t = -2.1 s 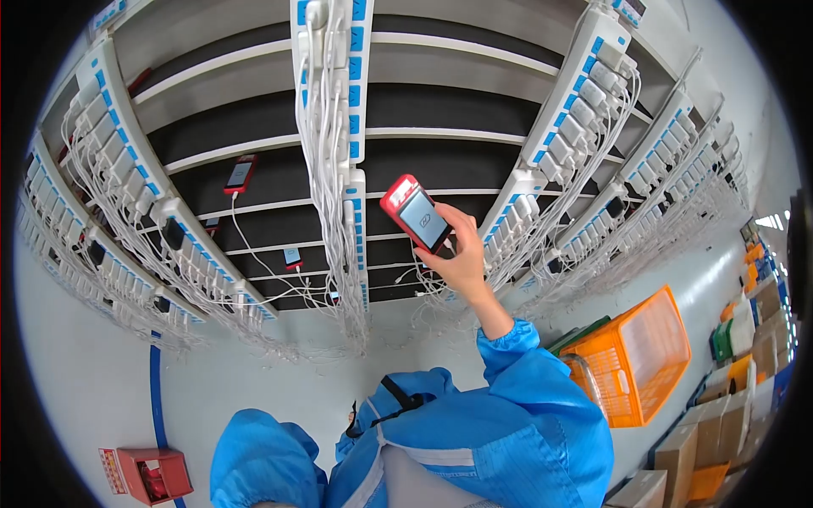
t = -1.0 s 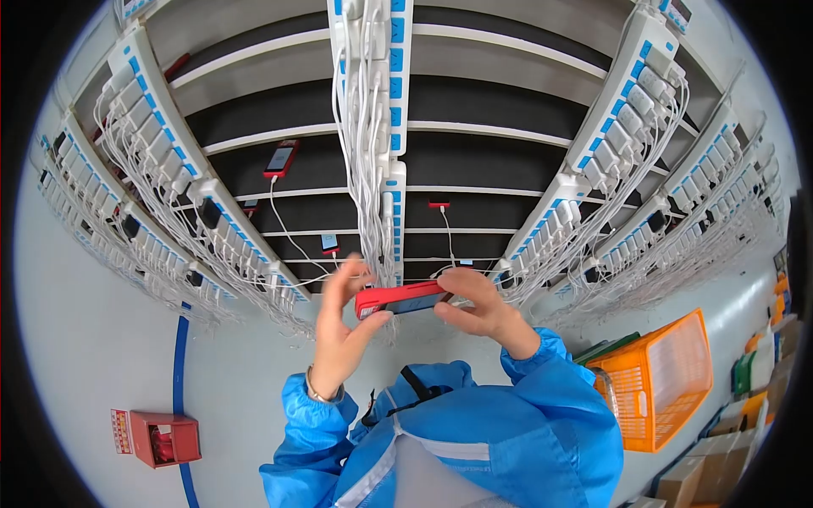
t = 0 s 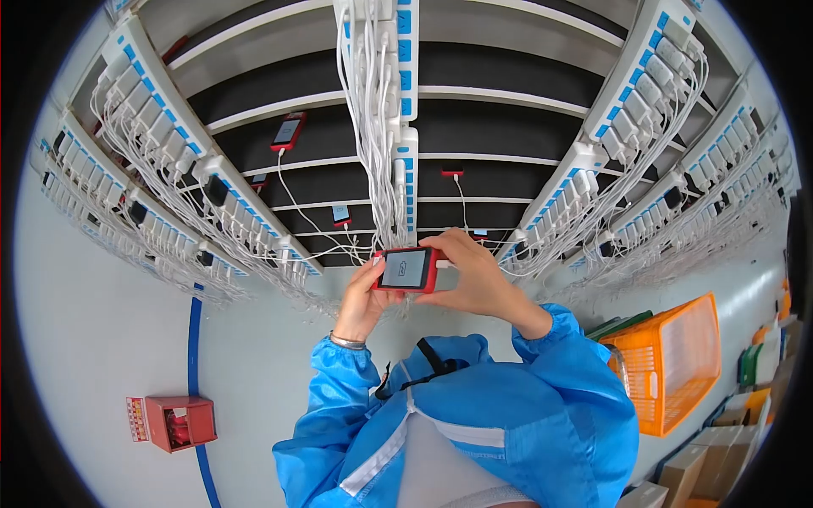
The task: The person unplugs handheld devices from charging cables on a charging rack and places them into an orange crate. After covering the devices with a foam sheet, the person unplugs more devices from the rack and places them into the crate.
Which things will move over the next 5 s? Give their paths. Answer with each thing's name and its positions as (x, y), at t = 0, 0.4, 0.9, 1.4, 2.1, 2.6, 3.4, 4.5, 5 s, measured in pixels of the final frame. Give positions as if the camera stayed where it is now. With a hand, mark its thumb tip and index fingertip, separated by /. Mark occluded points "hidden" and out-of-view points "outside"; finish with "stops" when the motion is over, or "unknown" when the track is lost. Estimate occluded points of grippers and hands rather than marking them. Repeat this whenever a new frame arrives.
red handheld device: (404, 269) (405, 267) (405, 262) (405, 273) (495, 136) (479, 118) (487, 122) stops
red handheld device: (452, 173) (452, 173) (452, 173) (452, 173) (452, 173) (452, 173) hidden (384, 326) (313, 330)
white charging cable: hidden hidden hidden hidden (520, 212) (494, 207) (503, 189) stops
white charging cable: (464, 208) (464, 208) (464, 208) (464, 208) (464, 208) (464, 208) hidden (459, 331) hidden
left hand: (379, 261)/(395, 253) (367, 258)/(391, 251) (377, 286)/(369, 245) (399, 308)/(371, 240) (387, 351)/(380, 322) (405, 366)/(403, 345) (392, 364)/(390, 348) (370, 312)/(385, 316) (297, 319)/(310, 318)
right hand: (423, 298)/(428, 245) (421, 292)/(425, 245) (429, 286)/(421, 246) (427, 314)/(408, 275) (492, 162)/(506, 168) (464, 139)/(482, 136) (439, 171)/(458, 167) (413, 350)/(419, 351) (474, 326)/(475, 316)

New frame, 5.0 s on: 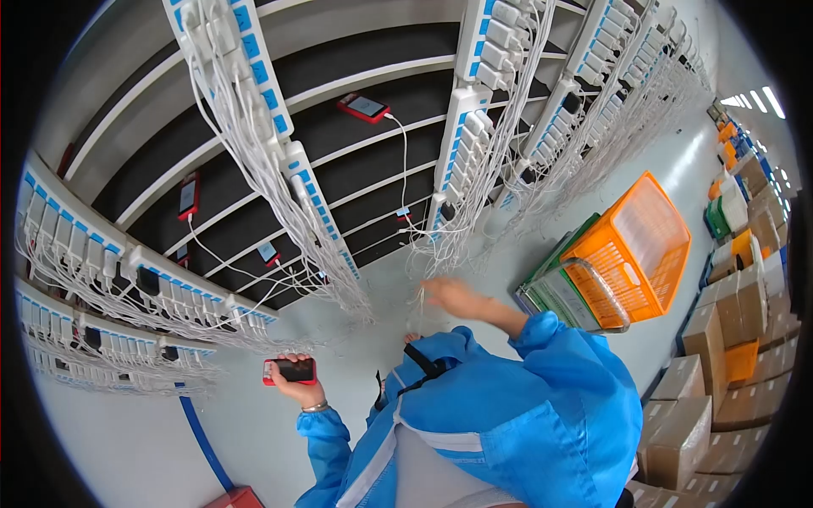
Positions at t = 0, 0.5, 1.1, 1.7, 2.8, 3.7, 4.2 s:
red handheld device: (291, 371) (330, 379) (342, 374) (355, 363) (373, 344) (389, 344) (303, 342)
white charging cable: hidden hidden (480, 162) (464, 237) (430, 269) (404, 289) (416, 289)
left hand: (270, 368)/(281, 360) (315, 371)/(327, 365) (328, 363)/(340, 357) (345, 353)/(359, 345) (360, 330)/(378, 323) (403, 348)/(409, 338) (274, 341)/(288, 325)
right hand: (432, 298)/(429, 289) (466, 218)/(466, 214) (491, 169)/(491, 167) (441, 304)/(439, 301) (428, 333)/(437, 328) (358, 258)/(353, 273) (347, 328)/(354, 341)

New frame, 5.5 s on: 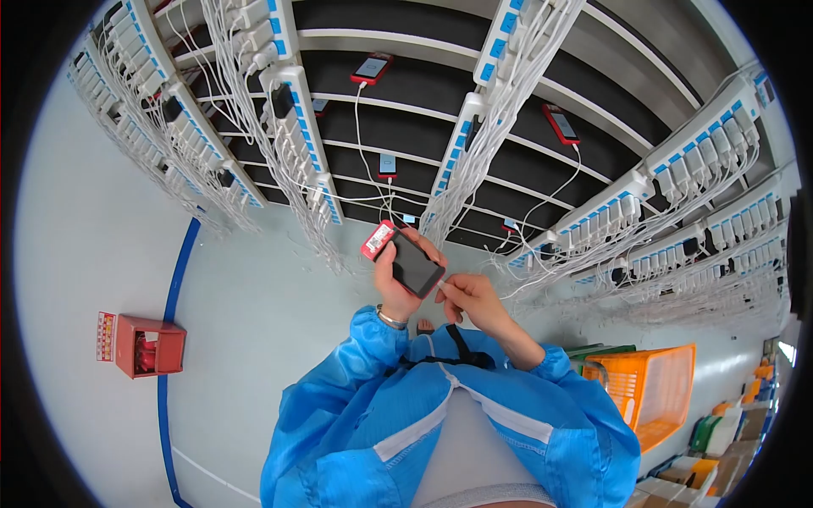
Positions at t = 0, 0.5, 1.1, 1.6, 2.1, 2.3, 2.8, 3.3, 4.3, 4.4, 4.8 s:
red handheld device: (405, 260) (541, 207) (586, 135) (588, 137) (588, 137) (588, 137) hidden hidden hidden hidden hidden
white charging cable: (511, 295) (525, 270) (571, 200) (590, 196) (590, 196) (590, 196) hidden hidden hidden hidden hidden
left hand: (386, 244)/(416, 238) (467, 269)/(475, 253) (466, 306)/(471, 295) (459, 312)/(461, 303) (371, 342)/(376, 331) (301, 364)/(305, 353) (241, 337)/(246, 330) (116, 238)/(119, 235) (41, 221)/(43, 222) (40, 228)/(41, 228) (41, 244)/(40, 241)
right hand: (445, 286)/(441, 301) (557, 230)/(546, 234) (597, 140)/(600, 143) (533, 216)/(532, 205) (366, 242)/(359, 212) (328, 210)/(331, 185) (313, 226)/(318, 228) (278, 275)/(279, 267) (235, 379)/(245, 372) (236, 377)/(247, 370) (240, 368)/(251, 360)

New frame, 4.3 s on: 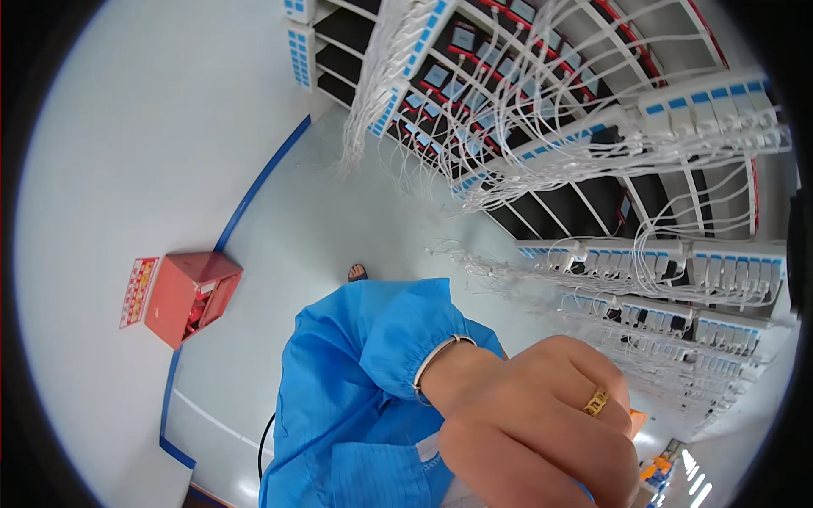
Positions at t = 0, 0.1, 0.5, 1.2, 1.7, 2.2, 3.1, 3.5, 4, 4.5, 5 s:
white paper slip: hidden hidden hidden (753, 172) (753, 172) (753, 172) (753, 172) (755, 172) (775, 182) hidden hidden
left hand: outside outside outside (572, 487)/(571, 480) outside outside (685, 360)/(685, 358) (733, 271)/(726, 268) (739, 230)/(738, 229) (736, 221)/(735, 222) (737, 221)/(731, 221)
right hand: (492, 420)/(493, 411) (502, 421)/(504, 411) (520, 417)/(522, 407) (460, 322)/(467, 316) (484, 378)/(488, 373) (499, 410)/(502, 406) (760, 220)/(774, 214) (765, 208)/(766, 199) (780, 210)/(779, 207) (762, 220)/(761, 219) (760, 214)/(759, 213)

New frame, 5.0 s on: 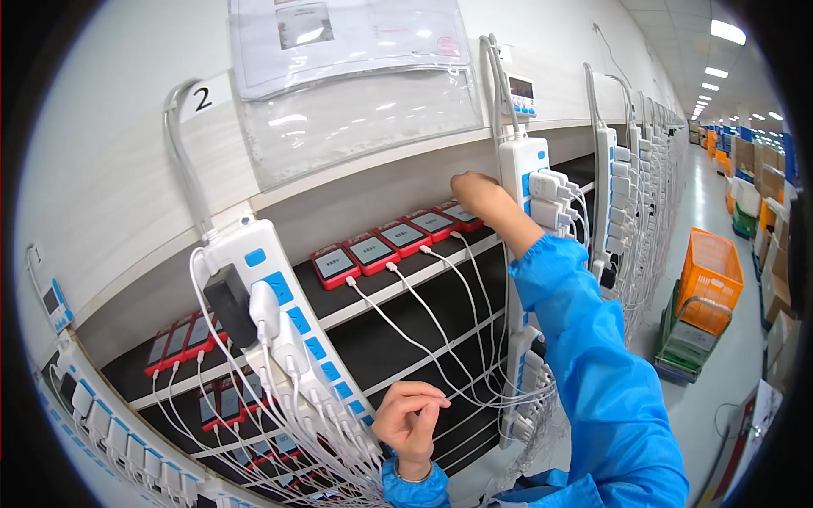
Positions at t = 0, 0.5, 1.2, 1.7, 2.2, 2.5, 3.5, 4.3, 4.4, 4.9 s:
white charging cable: (406, 337) (406, 337) (406, 337) (406, 337) (406, 337) (406, 337) (406, 337) (378, 335) (392, 353) (475, 447)
white charging cable: (433, 320) (433, 320) (433, 320) (433, 320) (433, 320) (433, 320) (408, 329) (377, 348) (384, 366) (440, 458)
white charging cable: (470, 301) (470, 301) (470, 301) (470, 301) (470, 301) (440, 313) hidden hidden hidden hidden
white charging cable: (484, 292) (484, 292) (502, 257) (535, 343) (498, 380) (479, 354) hidden hidden hidden hidden
white charging cable: hidden hidden hidden hidden (500, 296) (462, 318) hidden hidden hidden hidden
left hand: (432, 399)/(436, 399) (417, 264)/(410, 251) (472, 212)/(463, 201) (482, 220)/(468, 206) (481, 227)/(467, 206) (455, 230)/(433, 205) (404, 247)/(360, 238) (405, 248)/(363, 236) (402, 246)/(361, 232) (344, 233)/(321, 225)
right hand: (466, 204)/(465, 203) (466, 217)/(467, 215) (503, 302)/(507, 270) (529, 318)/(518, 292) (507, 331)/(493, 322) (476, 325)/(457, 295) (438, 349)/(415, 363) (439, 370)/(446, 371) (460, 428)/(460, 427) (462, 265)/(462, 258)

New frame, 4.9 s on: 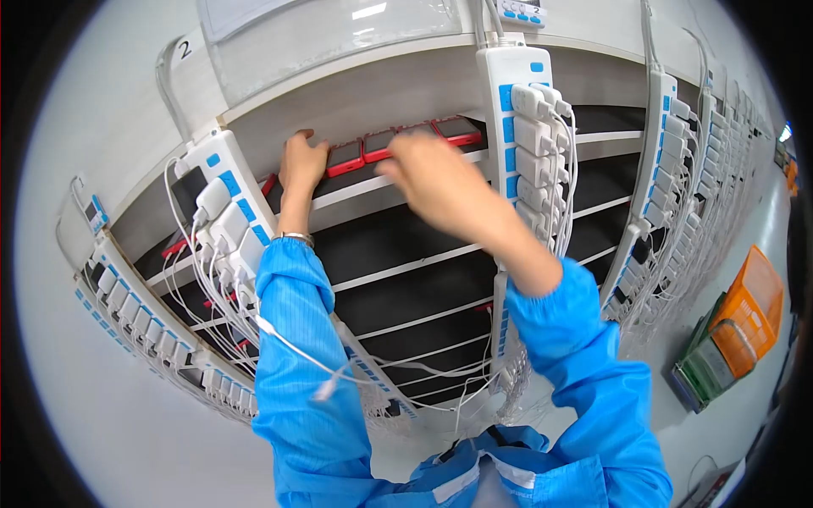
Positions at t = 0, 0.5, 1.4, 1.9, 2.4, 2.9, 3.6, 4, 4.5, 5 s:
red handheld device: hidden hidden hidden (307, 164) (314, 153) (324, 147) (344, 138) (355, 122) (352, 120) (366, 124)
red handheld device: (459, 131) hidden hidden (430, 102) (405, 119) (402, 122) (380, 114) (428, 106) (464, 100) (404, 108)
left hand: (324, 138)/(310, 131) (324, 150)/(306, 157) (327, 150)/(306, 145) (324, 153)/(296, 145) (324, 153)/(308, 163) (320, 131)/(321, 142) (338, 120)/(342, 131) (343, 113)/(349, 117) (351, 106)/(356, 118) (357, 115)/(362, 110)
right hand: (392, 175)/(402, 169) (444, 134)/(445, 132) (436, 129)/(441, 127) (428, 108)/(438, 107) (405, 109)/(410, 114) (402, 111)/(408, 117) (412, 119)/(417, 125) (460, 154)/(456, 161) (488, 101)/(467, 113) (416, 96)/(403, 106)

